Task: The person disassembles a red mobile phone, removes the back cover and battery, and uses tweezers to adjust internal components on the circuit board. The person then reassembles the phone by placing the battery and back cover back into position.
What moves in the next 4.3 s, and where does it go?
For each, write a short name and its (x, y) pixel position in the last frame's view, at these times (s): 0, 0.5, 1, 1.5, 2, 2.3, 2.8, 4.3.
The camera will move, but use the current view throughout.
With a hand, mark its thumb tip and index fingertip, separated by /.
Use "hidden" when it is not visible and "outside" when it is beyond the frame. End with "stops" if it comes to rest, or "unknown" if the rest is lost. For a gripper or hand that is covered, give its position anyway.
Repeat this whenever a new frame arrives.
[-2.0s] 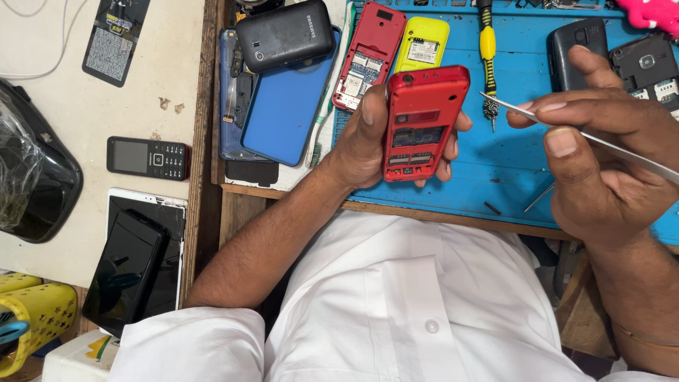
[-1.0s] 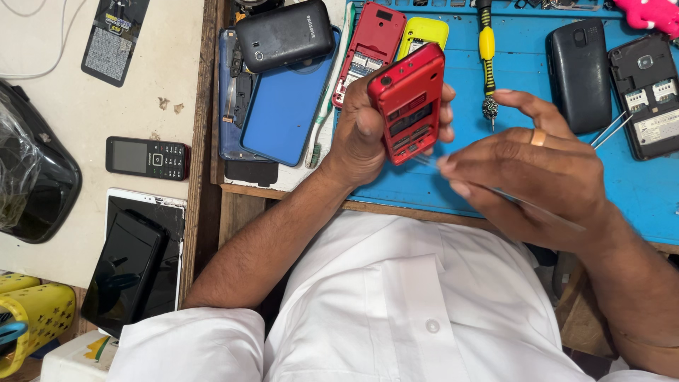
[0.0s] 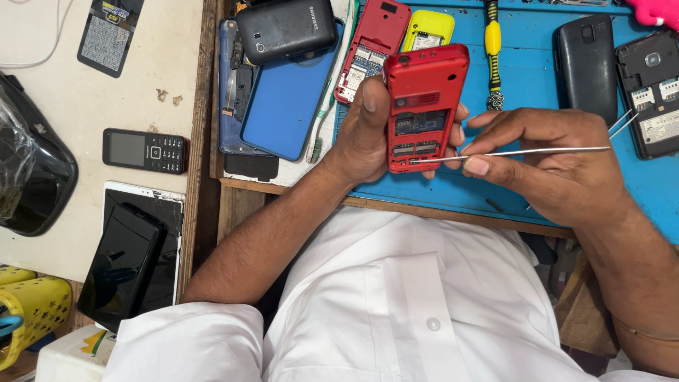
red mobile phone with exposed circuit board: (421, 110) (419, 103) (411, 88) (406, 82) (407, 77) (424, 91) (432, 105) (433, 109)
flat silver tweezers: (515, 153) (514, 158) (557, 130) (576, 120) (563, 125) (542, 139) (530, 140) (545, 163)
left hand: (363, 98)/(455, 104) (359, 83)/(453, 100) (351, 43)/(455, 67) (348, 39)/(449, 62) (356, 28)/(440, 49) (384, 38)/(444, 46) (406, 44)/(460, 26) (396, 66)/(452, 25)
right hand: (471, 169)/(475, 159) (474, 167)/(480, 154) (520, 132)/(527, 132) (538, 107)/(550, 101) (525, 112)/(531, 93) (502, 129)/(509, 109) (494, 131)/(500, 120) (502, 151)/(511, 143)

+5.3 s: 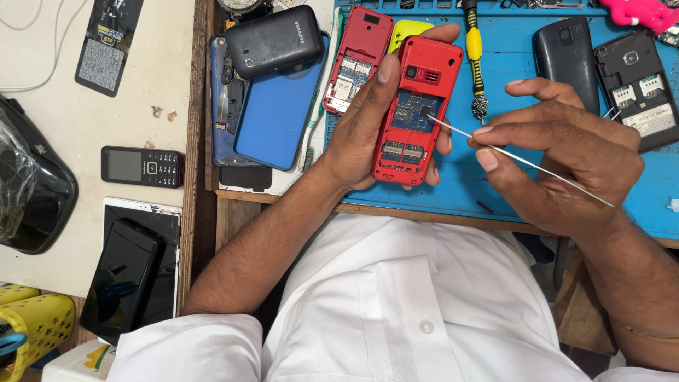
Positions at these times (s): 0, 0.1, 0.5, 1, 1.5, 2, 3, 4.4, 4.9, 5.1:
red mobile phone with exposed circuit board: (417, 110) (417, 111) (415, 108) (414, 109) (415, 110) (413, 109) (420, 115) (414, 109) (406, 98) (402, 93)
flat silver tweezers: (521, 159) (521, 160) (522, 158) (523, 158) (527, 156) (527, 153) (519, 152) (498, 163) (521, 153) (521, 154)
left hand: (380, 60)/(443, 34) (378, 57)/(442, 32) (372, 59)/(442, 34) (372, 59)/(443, 30) (372, 60)/(442, 32) (372, 59)/(443, 33) (387, 59)/(449, 34) (381, 42)/(445, 29) (365, 49)/(426, 18) (357, 42)/(416, 12)
right hand: (482, 152)/(490, 138) (482, 152)/(490, 138) (485, 149)/(491, 137) (484, 149)/(490, 137) (488, 146)/(495, 134) (488, 142)/(495, 131) (481, 141)/(489, 133) (467, 145)/(469, 143) (485, 142)/(492, 134) (485, 143)/(492, 135)

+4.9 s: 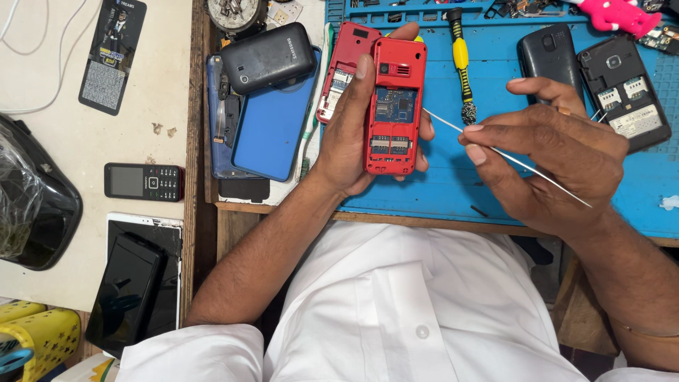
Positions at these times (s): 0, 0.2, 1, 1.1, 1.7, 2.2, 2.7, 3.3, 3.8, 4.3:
red mobile phone with exposed circuit board: (396, 106) (392, 101) (388, 97) (387, 98) (389, 98) (389, 98) (389, 97) (390, 94) (384, 89) (369, 85)
flat silver tweezers: (508, 157) (508, 157) (509, 159) (508, 159) (508, 160) (508, 161) (509, 161) (507, 158) (532, 133) (600, 71)
left hand: (354, 62)/(413, 30) (346, 56)/(404, 24) (341, 60)/(416, 51) (343, 58)/(419, 57) (341, 62)/(413, 38) (342, 61)/(413, 38) (341, 61)/(413, 38) (344, 61)/(420, 66) (327, 63)/(417, 44) (313, 58)/(402, 37)
right hand: (473, 147)/(479, 139) (474, 147)/(479, 140) (473, 148)/(481, 142) (473, 148)/(481, 142) (473, 150)/(481, 143) (473, 151)/(481, 144) (473, 151)/(481, 144) (475, 145)/(479, 137) (496, 118)/(506, 109) (538, 105)/(608, 14)

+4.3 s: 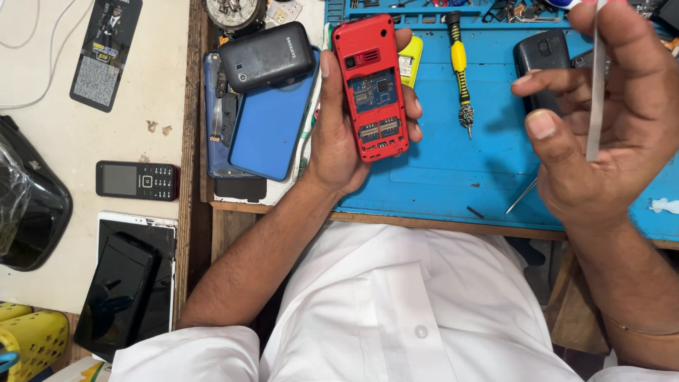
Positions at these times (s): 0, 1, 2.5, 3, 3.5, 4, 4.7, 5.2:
red mobile phone with exposed circuit board: (371, 89) (374, 88) (392, 99) (413, 122) (421, 129) (420, 128) stops
flat silver tweezers: (598, 80) (580, 59) (490, 137) (525, 148) (497, 171) (497, 175) (475, 170) (464, 179)
left hand: (318, 62)/(405, 43) (317, 61)/(404, 41) (339, 60)/(434, 56) (376, 78)/(454, 89) (387, 97)/(450, 102) (390, 92)/(446, 112) (388, 68)/(443, 66) (392, 72)/(448, 65)
right hand: (538, 112)/(606, 24) (556, 99)/(606, 18) (509, 142)/(494, 127) (498, 152)/(492, 135) (462, 161)/(458, 150) (463, 161)/(457, 159) (454, 162)/(445, 147) (439, 168)/(435, 162)

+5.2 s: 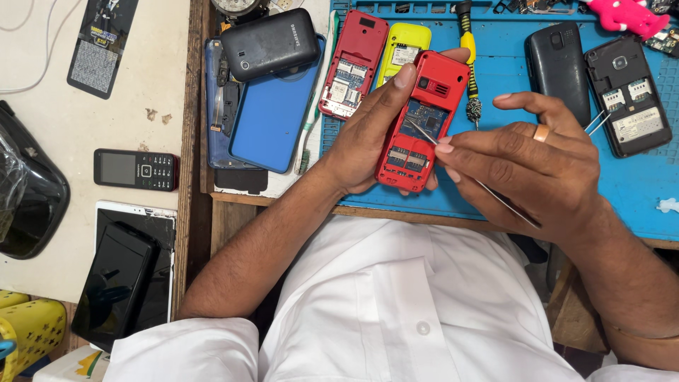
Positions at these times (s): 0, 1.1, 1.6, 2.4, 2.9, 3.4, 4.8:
flat silver tweezers: (473, 176) (471, 182) (475, 185) (487, 174) (477, 182) stops
right hand: (446, 164)/(444, 157) (442, 166)/(442, 163) (447, 168)/(448, 165) (463, 159)/(466, 155) (448, 166)/(451, 164) (451, 166)/(451, 166) (459, 165)/(457, 167)

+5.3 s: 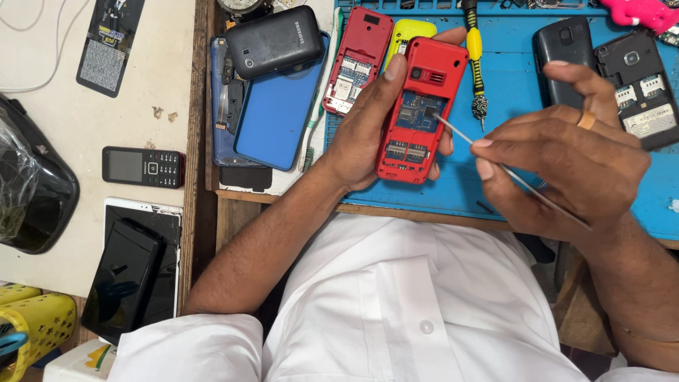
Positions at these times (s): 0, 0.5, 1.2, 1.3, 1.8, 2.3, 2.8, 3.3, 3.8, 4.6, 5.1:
red mobile phone with exposed circuit board: (421, 110) (405, 98) (422, 118) (425, 120) (426, 120) (424, 118) (425, 120) (427, 120) (430, 125) stops
flat silver tweezers: (512, 174) (513, 168) (483, 178) (483, 178) (479, 179) (481, 178) (484, 181) (489, 182) (485, 182) (489, 184) (493, 190)
left hand: (389, 58)/(450, 42) (361, 48)/(432, 24) (395, 61)/(457, 47) (399, 62)/(458, 51) (396, 66)/(460, 52) (395, 66)/(457, 47) (399, 62)/(460, 49) (400, 65)/(461, 52) (407, 75)/(467, 57) (403, 70)/(463, 56) (410, 74)/(466, 59)
right hand: (483, 156)/(484, 156) (486, 152)/(489, 154) (456, 170)/(463, 167) (452, 171)/(458, 169) (452, 171)/(459, 172) (456, 168)/(460, 168) (459, 166)/(465, 173) (462, 167)/(470, 174) (455, 170)/(463, 171) (463, 169)/(470, 176) (467, 164)/(472, 179)

